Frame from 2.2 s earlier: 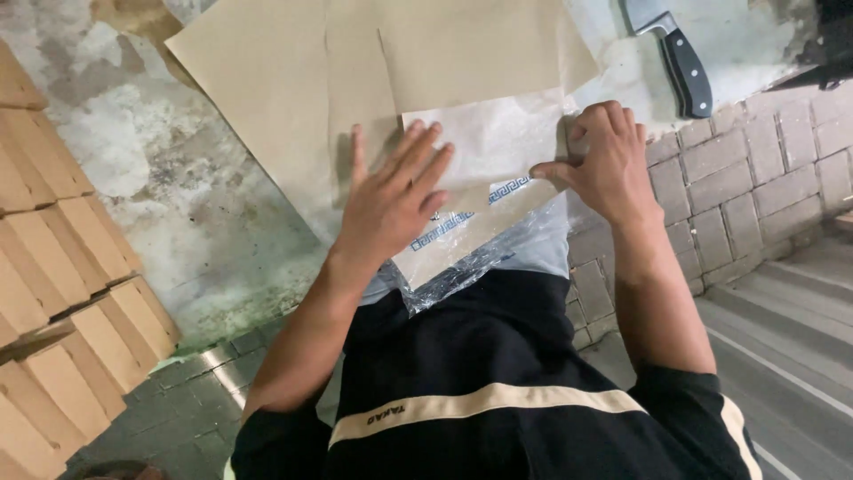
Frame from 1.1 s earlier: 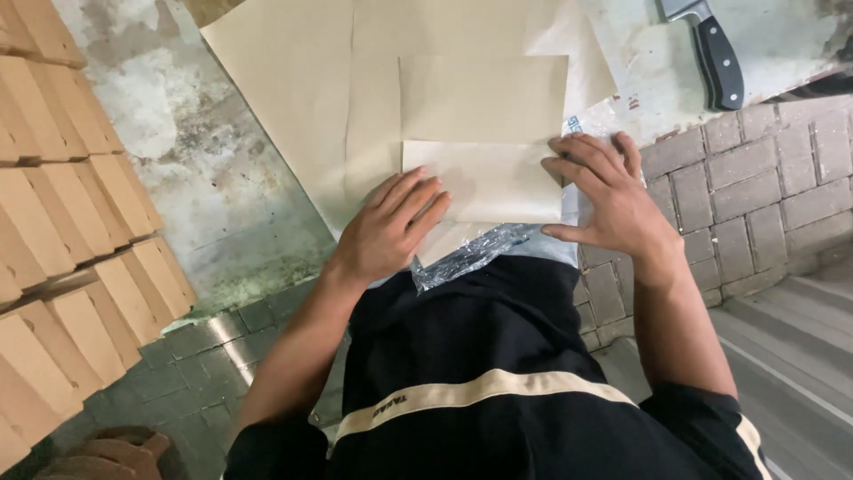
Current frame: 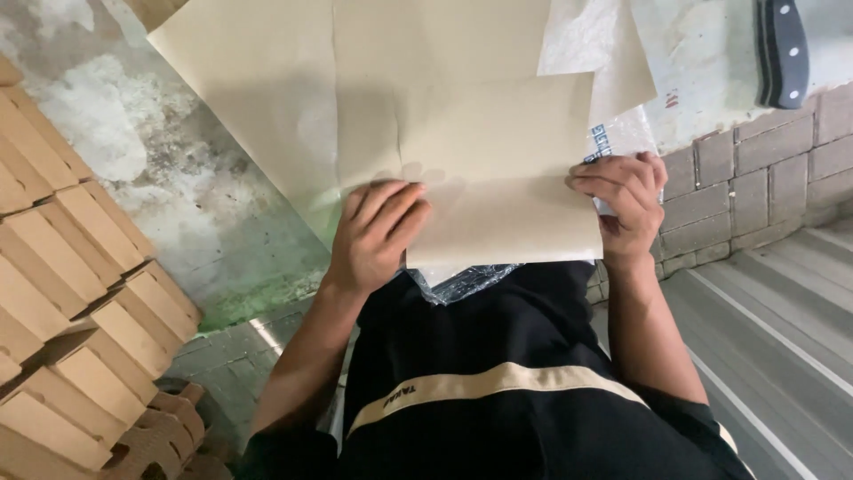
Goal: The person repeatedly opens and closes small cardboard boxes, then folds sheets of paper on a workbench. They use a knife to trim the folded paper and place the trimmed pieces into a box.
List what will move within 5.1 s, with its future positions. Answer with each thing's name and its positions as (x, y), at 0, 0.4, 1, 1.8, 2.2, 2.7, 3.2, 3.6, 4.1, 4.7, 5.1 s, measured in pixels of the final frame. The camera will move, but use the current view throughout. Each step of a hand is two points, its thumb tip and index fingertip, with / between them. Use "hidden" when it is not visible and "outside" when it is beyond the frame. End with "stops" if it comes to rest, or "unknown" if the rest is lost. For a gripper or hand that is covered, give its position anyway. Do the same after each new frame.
small folded sheet of brown paper: (500, 173) (497, 172) (490, 141) (490, 131) (489, 130) (488, 130) (490, 135) (475, 148) (477, 151) (450, 151) (453, 151)
left hand: (415, 211)/(427, 208) (412, 208)/(420, 205) (417, 189)/(393, 180) (417, 166)/(417, 134) (417, 162)/(419, 124) (438, 160)/(418, 117) (468, 178)/(479, 130) (486, 191)/(472, 133) (449, 194)/(391, 92) (390, 198)/(309, 97) (393, 198)/(291, 111)
right hand: (572, 197)/(573, 183) (572, 174)/(576, 166) (566, 165)/(592, 154) (563, 156)/(569, 126) (547, 160)/(566, 123) (538, 155)/(567, 119) (568, 159)/(591, 119) (477, 192)/(462, 112) (528, 193)/(511, 107) (578, 188)/(577, 83) (487, 194)/(460, 150)

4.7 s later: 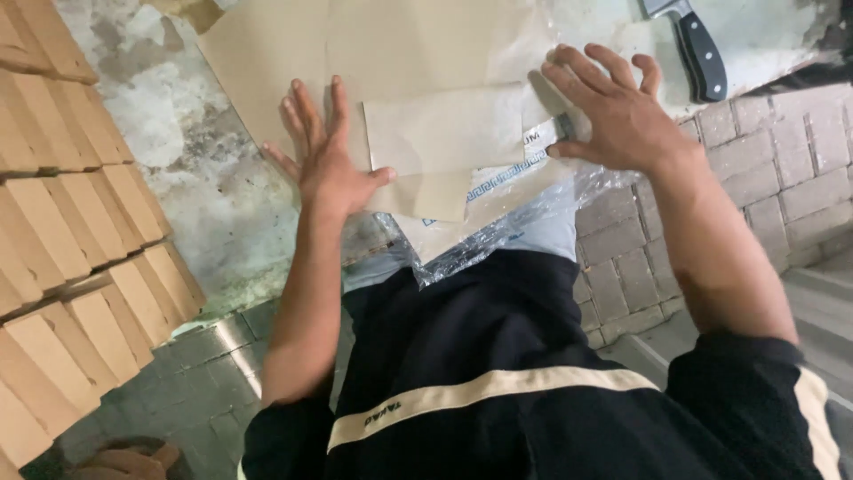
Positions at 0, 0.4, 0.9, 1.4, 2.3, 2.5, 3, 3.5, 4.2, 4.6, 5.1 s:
small folded sheet of brown paper: (445, 129) (448, 129) (475, 127) (481, 117) (451, 143) (455, 162) (447, 150) (442, 137) (446, 138) (449, 142) (458, 159)
black-handled kitchen knife: (680, 16) (680, 16) (680, 16) (679, 10) (593, 278) (544, 258) (510, 226) stops
left hand: (394, 172)/(332, 79) (396, 173)/(316, 94) (448, 162)/(461, 130) (445, 130)/(431, 67) (433, 125)/(460, 75) (469, 149)/(515, 122) (465, 214)/(478, 177) (508, 194)/(491, 140) (508, 200)/(489, 143) (508, 202)/(483, 143) (501, 153)/(485, 94)
right hand: (555, 156)/(545, 66) (477, 160)/(453, 123) (503, 160)/(513, 68) (695, 69)/(738, 21) (596, 301)/(603, 273) (586, 314)/(588, 286) (510, 289)/(525, 253) (508, 272)/(503, 254) (510, 280)/(504, 263) (507, 274)/(502, 256) (505, 277)/(502, 267)

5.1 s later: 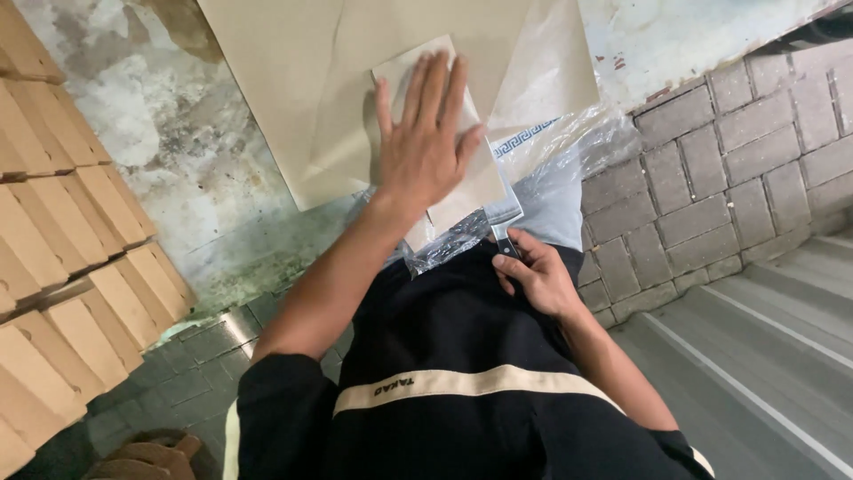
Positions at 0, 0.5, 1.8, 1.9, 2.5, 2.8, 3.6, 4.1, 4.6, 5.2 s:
small folded sheet of brown paper: (437, 133) (442, 128) (440, 143) (441, 140) (455, 149) (449, 147) (416, 113) (340, 110) (299, 127) (309, 137)
black-handled kitchen knife: (501, 207) (496, 199) (499, 174) (499, 168) (616, 109) (652, 47) outside stops
small hinged cardboard box: hidden hidden hidden hidden hidden hidden hidden hidden outside (510, 54)
left hand: (482, 124)/(460, 59) (476, 115)/(442, 51) (480, 127)/(449, 61) (481, 129)/(450, 63) (458, 118)/(436, 56) (452, 127)/(417, 52) (372, 51)/(373, 49) (298, 118)/(269, 99) (291, 154)/(267, 126) (480, 149)/(426, 66)
right hand: (494, 259)/(491, 248) (486, 235)/(482, 227) (491, 239)/(486, 223) (488, 235)/(484, 224) (605, 194)/(612, 168) (665, 123)/(689, 85) (542, 110)/(549, 67) outside unknown

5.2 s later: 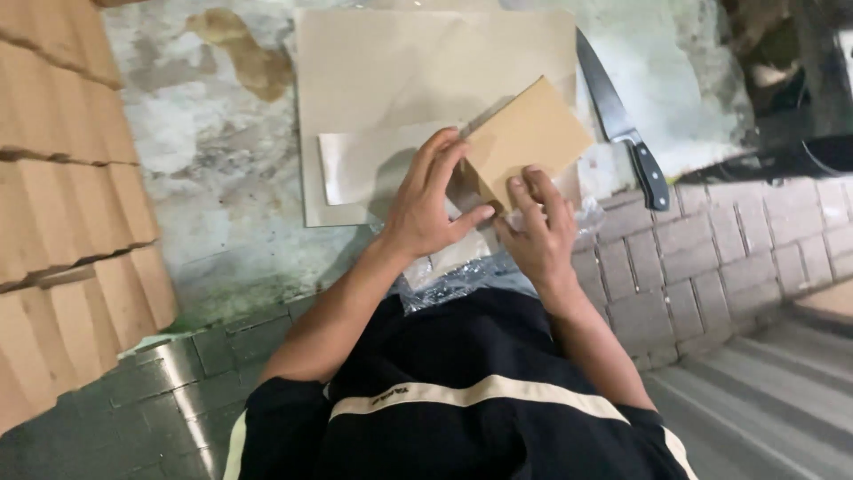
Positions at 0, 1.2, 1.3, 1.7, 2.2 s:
small folded sheet of brown paper: (380, 163) (380, 163) (380, 163) (380, 162) (442, 158)
small hinged cardboard box: (525, 143) (517, 126) (516, 132) (518, 130) (521, 117)
left hand: (494, 207)/(463, 140) (445, 33)/(437, 52) (411, 45)/(418, 50) (364, 179)/(353, 127) (380, 155)/(371, 135)
right hand: (488, 202)/(510, 176) (549, 205)/(574, 191) (549, 203)/(575, 191) (546, 191)/(574, 181) (585, 192)/(590, 178)

